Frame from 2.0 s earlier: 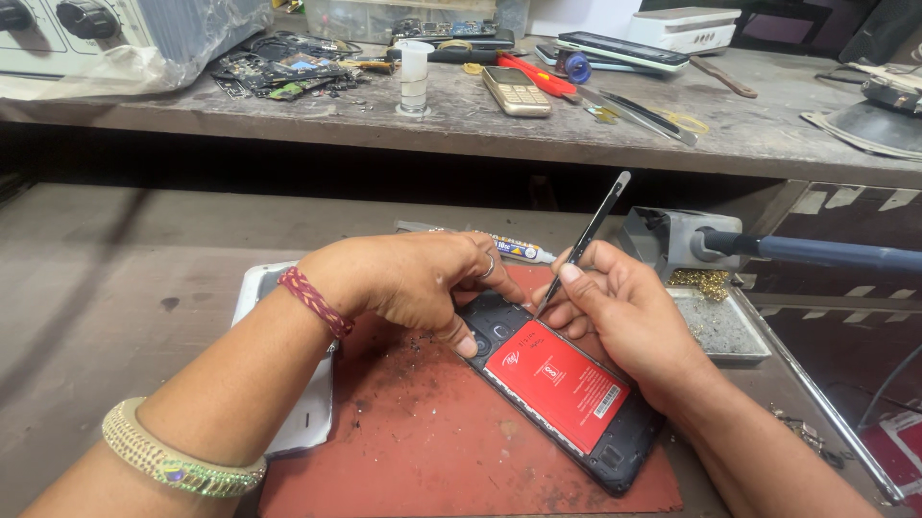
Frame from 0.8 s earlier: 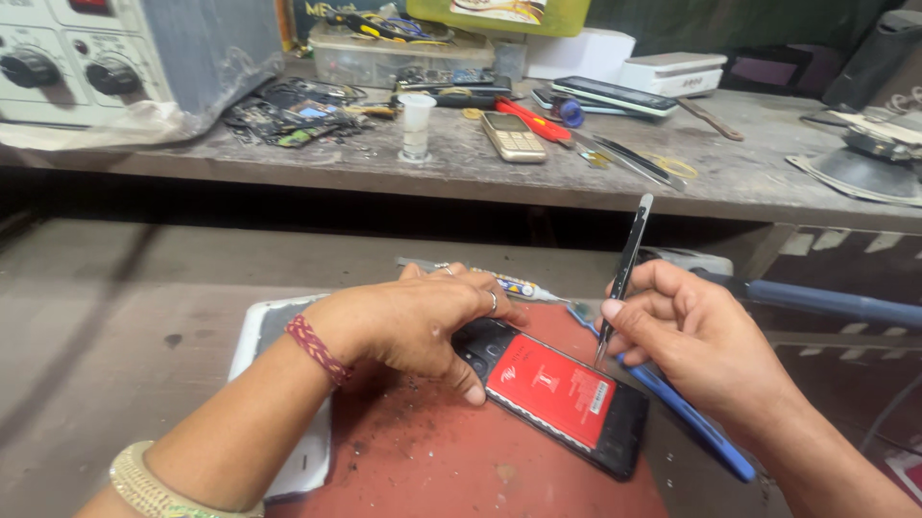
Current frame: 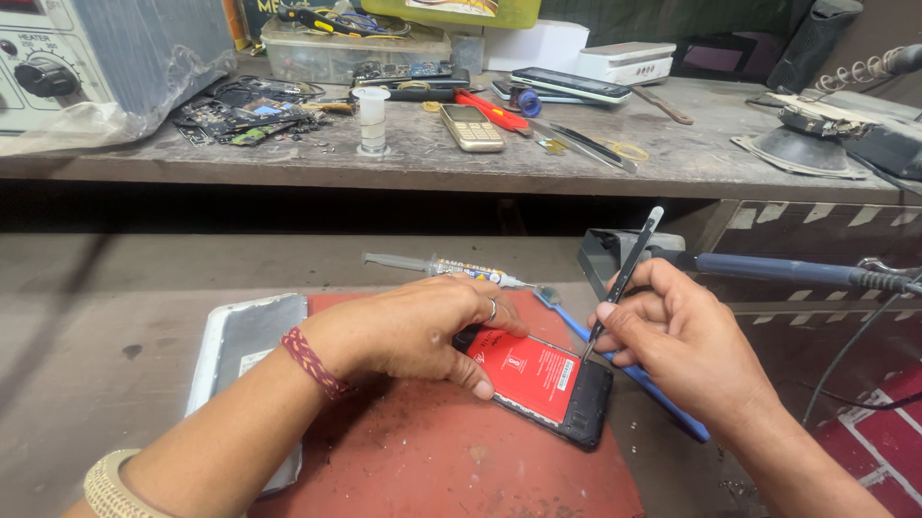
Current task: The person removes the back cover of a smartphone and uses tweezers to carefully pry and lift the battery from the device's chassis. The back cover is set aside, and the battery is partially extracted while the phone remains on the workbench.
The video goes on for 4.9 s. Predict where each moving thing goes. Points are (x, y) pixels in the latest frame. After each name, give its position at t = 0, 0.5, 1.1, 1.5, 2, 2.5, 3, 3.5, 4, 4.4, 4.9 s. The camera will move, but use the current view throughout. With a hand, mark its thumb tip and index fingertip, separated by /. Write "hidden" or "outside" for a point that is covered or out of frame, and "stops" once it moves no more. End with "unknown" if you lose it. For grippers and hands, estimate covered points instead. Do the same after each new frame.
metal tweezers: (622, 282) (628, 285) (642, 289) (632, 302) (648, 279) (646, 292) (652, 300) (658, 306) (661, 308) (657, 285) (656, 295)
left hand: (479, 400)/(519, 334) (478, 399)/(517, 335) (476, 398)/(515, 330) (476, 398)/(518, 330) (481, 401)/(520, 331) (483, 402)/(520, 333) (474, 409)/(518, 335) (472, 416)/(520, 335) stops
right hand: (608, 306)/(607, 303) (606, 307)/(617, 311) (614, 312)/(619, 297) (600, 315)/(609, 305) (622, 307)/(626, 301) (615, 316)/(617, 303) (615, 318)/(625, 309) (620, 318)/(630, 308) (620, 316)/(630, 311) (621, 306)/(632, 292) (622, 319)/(633, 303)

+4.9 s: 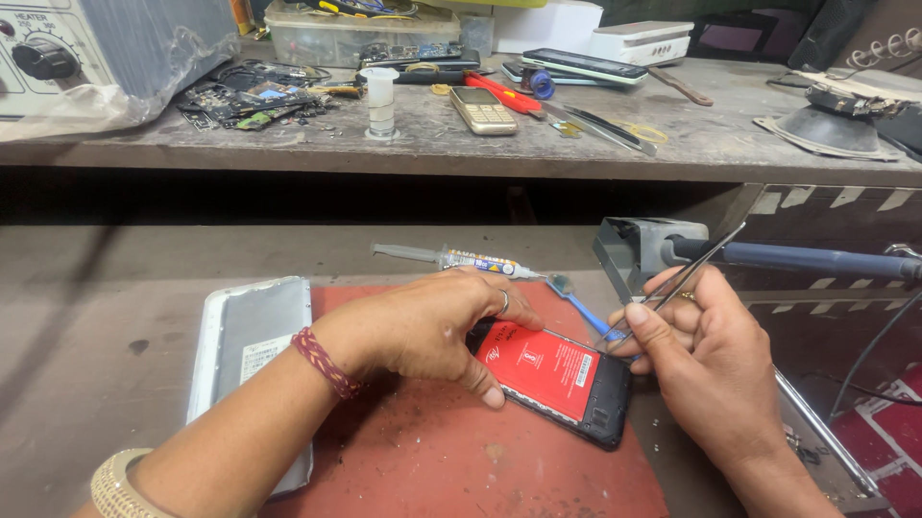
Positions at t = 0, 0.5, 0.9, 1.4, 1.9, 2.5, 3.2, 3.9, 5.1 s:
metal tweezers: (673, 285) (674, 288) (677, 289) (682, 294) (695, 272) (658, 274) (627, 276) (629, 265) (568, 219)
left hand: (487, 410)/(536, 325) (490, 414)/(538, 327) (489, 412)/(539, 329) (491, 411)/(537, 329) (493, 410)/(539, 326) (492, 411)/(537, 325) (492, 411)/(537, 325) (489, 404)/(536, 317) (505, 298)/(508, 302)
right hand: (636, 309)/(648, 293) (635, 314)/(649, 299) (637, 315)/(650, 300) (642, 316)/(655, 303) (659, 288)/(657, 283) (621, 300)/(624, 300) (612, 284)/(617, 309) (613, 268)/(617, 293) (541, 263)/(527, 259)

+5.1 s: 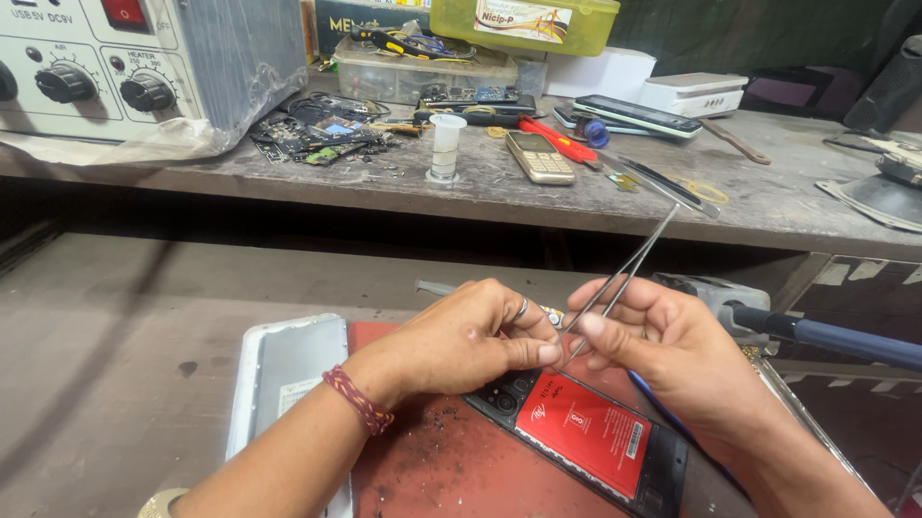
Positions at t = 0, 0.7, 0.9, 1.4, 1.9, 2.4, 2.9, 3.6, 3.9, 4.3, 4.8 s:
black smartphone with red battery: (576, 429) (576, 429) (578, 429) (579, 428) (578, 429) (581, 430) (582, 436) (597, 448) (603, 449) (607, 427) (619, 436)
metal tweezers: (622, 279) (599, 289) (592, 291) (589, 288) (593, 289) (596, 304) (603, 307) (628, 322) (640, 326) (649, 314) (664, 324)
left hand: (558, 355)/(558, 358) (517, 385)/(544, 353) (518, 385)/(548, 357) (519, 385)/(548, 357) (519, 385)/(545, 355) (523, 387)/(551, 356) (526, 392)/(558, 359) (510, 450)/(578, 379) (505, 436)/(567, 368) (516, 404)/(601, 348) (530, 399)/(616, 366)
right hand: (593, 322)/(576, 314) (572, 322)/(561, 321) (569, 330)/(559, 328) (564, 329)/(558, 327) (564, 330)/(559, 330) (569, 334)/(569, 345) (582, 327)/(578, 324) (615, 337)/(608, 357) (621, 336)/(610, 354) (631, 328)/(623, 337) (642, 337)/(638, 353)

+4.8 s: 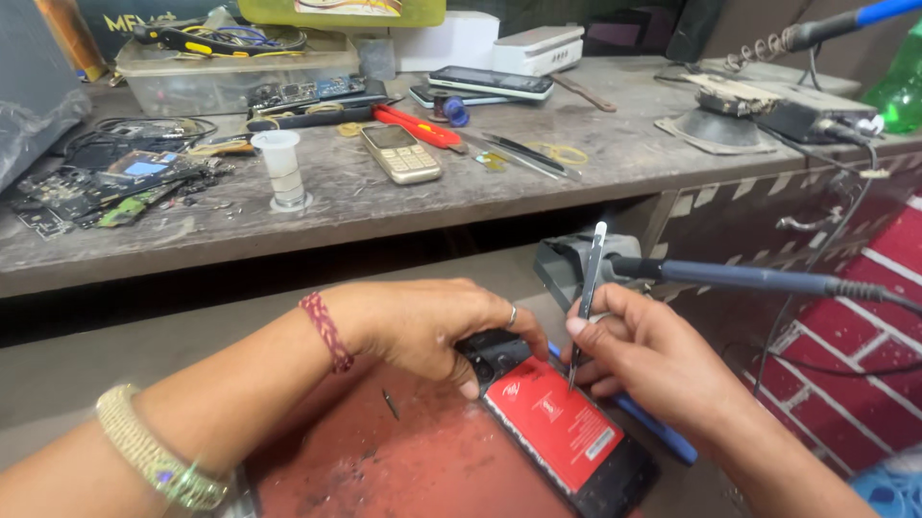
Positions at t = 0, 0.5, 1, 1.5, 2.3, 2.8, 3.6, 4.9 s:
black smartphone with red battery: (553, 423) (559, 434) (555, 436) (561, 441) stops
metal tweezers: (586, 302) (589, 297) (592, 297) (594, 296) (603, 296) (608, 304) (599, 294) (595, 293)
left hand: (463, 402)/(544, 353) (468, 407)/(553, 361) (465, 403)/(546, 348) (465, 408)/(545, 340) (471, 402)/(547, 332) (471, 408)/(554, 341) stops

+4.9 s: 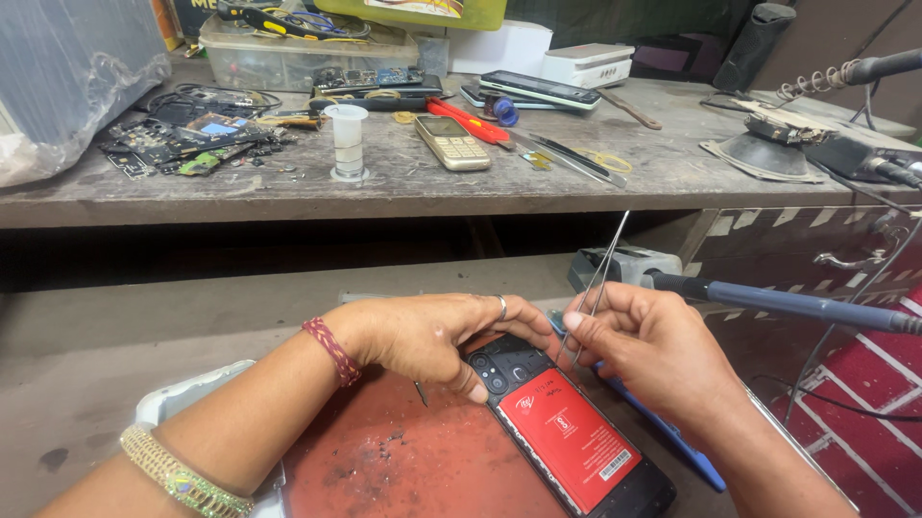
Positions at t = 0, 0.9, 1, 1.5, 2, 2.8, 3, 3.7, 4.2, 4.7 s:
metal tweezers: (595, 288) (591, 290) (590, 290) (589, 286) (599, 292) (587, 305) (601, 282) (601, 288) stops
left hand: (471, 403)/(552, 337) (476, 403)/(558, 337) (475, 402)/(553, 336) (478, 401)/(556, 334) (476, 405)/(558, 345) (475, 402)/(555, 343) (478, 404)/(563, 346) (472, 402)/(558, 348) (484, 410)/(566, 361) (487, 419)/(561, 348)
right hand: (567, 315)/(567, 332) (557, 317)/(571, 341) (558, 319)/(577, 344) (542, 317)/(581, 347) (565, 310)/(589, 336) (564, 313)/(581, 343) (566, 304)/(587, 331) (568, 312)/(590, 337) (564, 314)/(589, 340) (562, 311)/(580, 337)

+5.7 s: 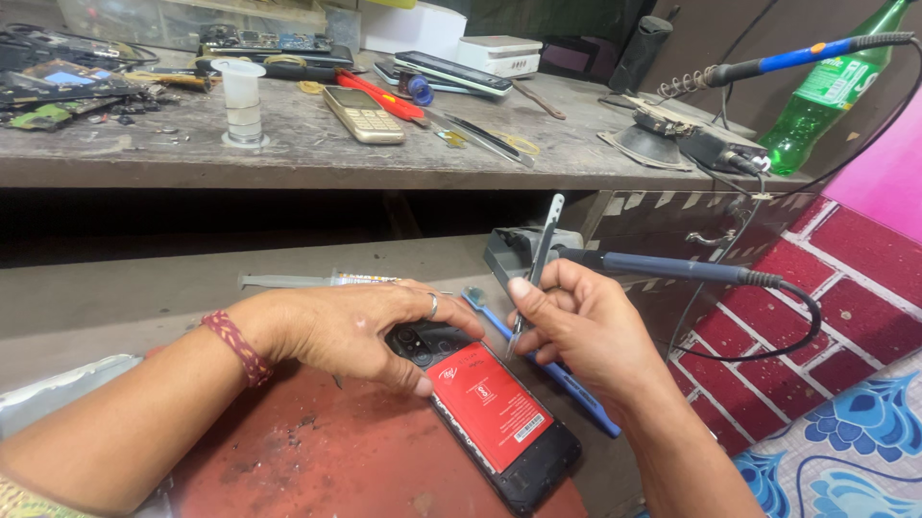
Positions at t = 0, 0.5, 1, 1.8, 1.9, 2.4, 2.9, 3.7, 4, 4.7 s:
metal tweezers: (536, 272) (555, 302) (560, 301) (573, 302) (575, 302) (569, 299) (566, 299) (563, 275) (563, 287) (561, 292)
left hand: (425, 401)/(492, 342) (423, 426)/(495, 349) (422, 415)/(490, 341) stops
right hand: (519, 284)/(527, 305) (535, 305)/(549, 322) (534, 308)/(544, 327) (525, 312)/(536, 329) (524, 315)/(536, 332) (525, 329)/(536, 330) (530, 333)/(537, 325) (522, 307)/(535, 294) (534, 304)/(529, 317) (530, 306)/(524, 320)

